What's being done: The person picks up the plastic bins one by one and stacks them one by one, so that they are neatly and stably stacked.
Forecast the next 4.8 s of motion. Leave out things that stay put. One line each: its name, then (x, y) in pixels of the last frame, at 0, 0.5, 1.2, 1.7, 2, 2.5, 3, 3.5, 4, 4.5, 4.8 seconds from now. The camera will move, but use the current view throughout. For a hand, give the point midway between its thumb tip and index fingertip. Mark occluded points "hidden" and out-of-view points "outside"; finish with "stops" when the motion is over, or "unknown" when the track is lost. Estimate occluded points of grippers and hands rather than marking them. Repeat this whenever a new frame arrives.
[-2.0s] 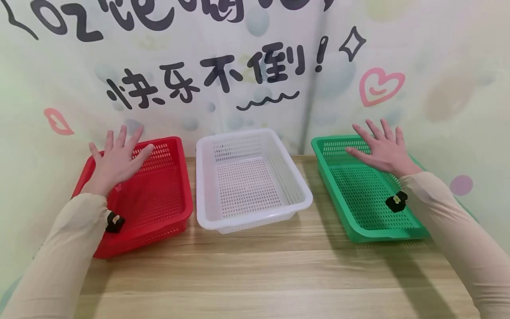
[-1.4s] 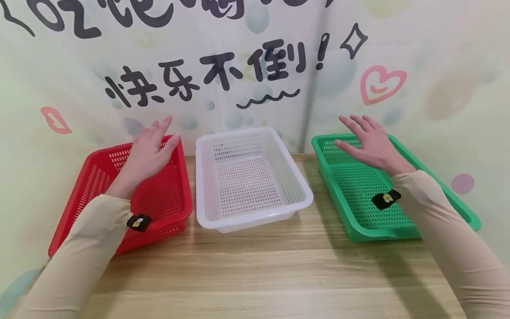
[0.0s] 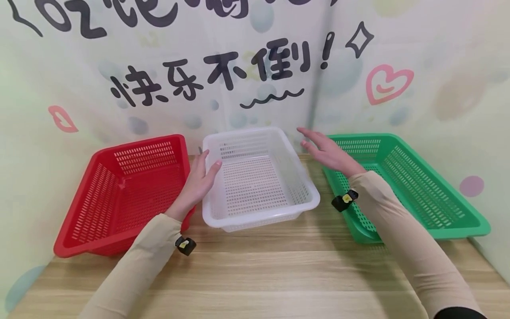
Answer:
white plastic basket: (257, 179) (267, 179) (270, 178) (270, 173) (271, 167) (268, 160) (277, 162) (289, 156) (302, 153) (319, 154) (332, 155)
left hand: (214, 157) (221, 161) (222, 165) (218, 162) (215, 156) (212, 148) (217, 145) (225, 143) (236, 138) (253, 140) (263, 141)
right hand: (298, 137) (297, 152) (307, 155) (309, 148) (309, 142) (313, 139) (324, 139) (341, 134) (355, 130) (373, 132) (385, 136)

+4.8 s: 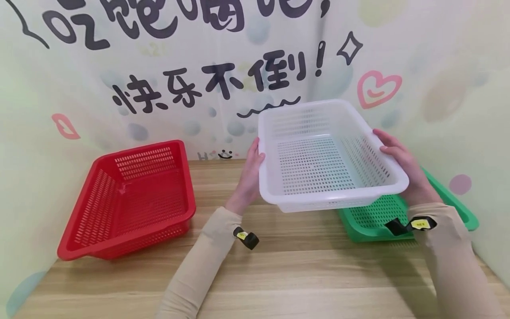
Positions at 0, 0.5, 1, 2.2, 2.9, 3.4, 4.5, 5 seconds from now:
white plastic basket: (325, 158) (342, 158) (368, 154) (391, 164) (387, 178) (376, 177) (369, 181) (369, 181)
left hand: (259, 145) (275, 142) (294, 142) (330, 159) (327, 165) (322, 166) (308, 169) (298, 170)
right hand: (374, 138) (396, 137) (424, 133) unknown

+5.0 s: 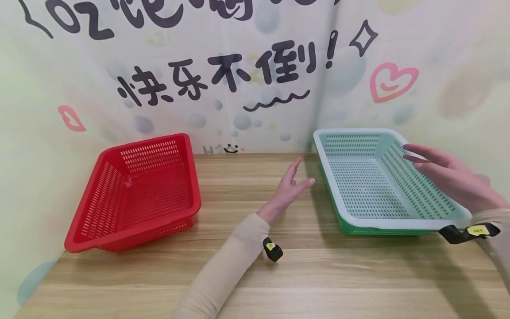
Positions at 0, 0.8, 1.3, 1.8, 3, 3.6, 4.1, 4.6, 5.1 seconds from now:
left hand: (306, 167) (290, 166) (277, 163) (265, 158) (237, 151) (216, 150) (204, 154) (189, 160) (169, 166)
right hand: (409, 158) (376, 152) (359, 154) (338, 152) (287, 159) (268, 163) (253, 166) (232, 174) (207, 180)

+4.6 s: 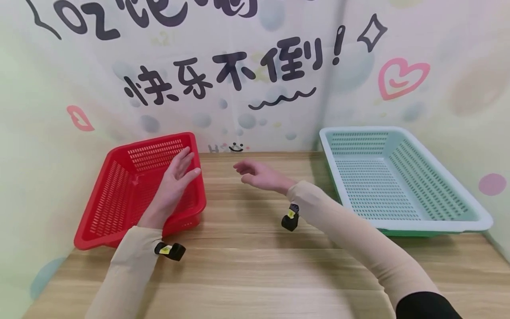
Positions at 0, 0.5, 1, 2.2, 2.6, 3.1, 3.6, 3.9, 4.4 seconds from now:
red plastic basket: (146, 189) (146, 189) (146, 189) (148, 188) (149, 189) (153, 188) (164, 189) (176, 186) (191, 183)
left hand: (194, 159) (175, 165) (145, 169) (97, 191) (96, 192) (102, 194) (113, 194) (123, 192) (138, 189)
right hand: (237, 173) (212, 179) (198, 175) (197, 176) (198, 175) (204, 175) (215, 174) (226, 172) (241, 170)

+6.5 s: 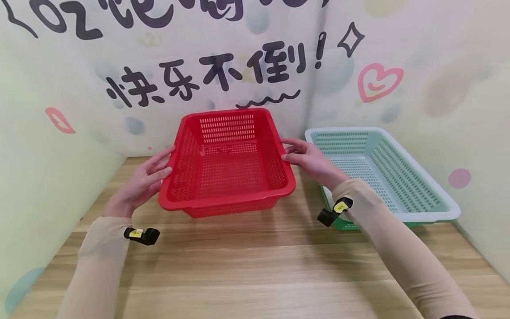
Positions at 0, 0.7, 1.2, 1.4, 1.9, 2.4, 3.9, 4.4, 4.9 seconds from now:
red plastic basket: (228, 163) (251, 156) (272, 151) (282, 146) (302, 143) (331, 142) (380, 143) (380, 157) (378, 158)
left hand: (172, 158) (194, 149) (212, 143) (222, 140) (237, 136) (260, 135) (316, 140) (323, 150) (321, 153)
right hand: (279, 149) (303, 141) (323, 135) (333, 136) (354, 127) (387, 128) (439, 153) (446, 169) unknown

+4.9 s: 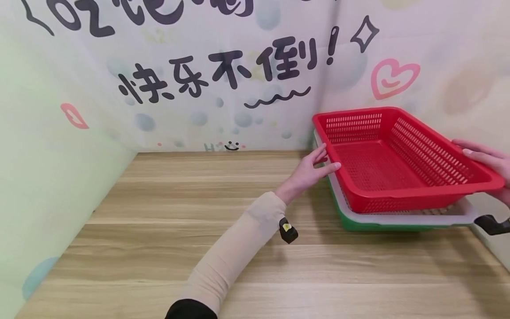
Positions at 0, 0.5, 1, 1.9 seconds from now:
red plastic basket: (392, 159) (389, 160) (382, 171) (382, 171)
left hand: (331, 153) (331, 157) (321, 157) (291, 163)

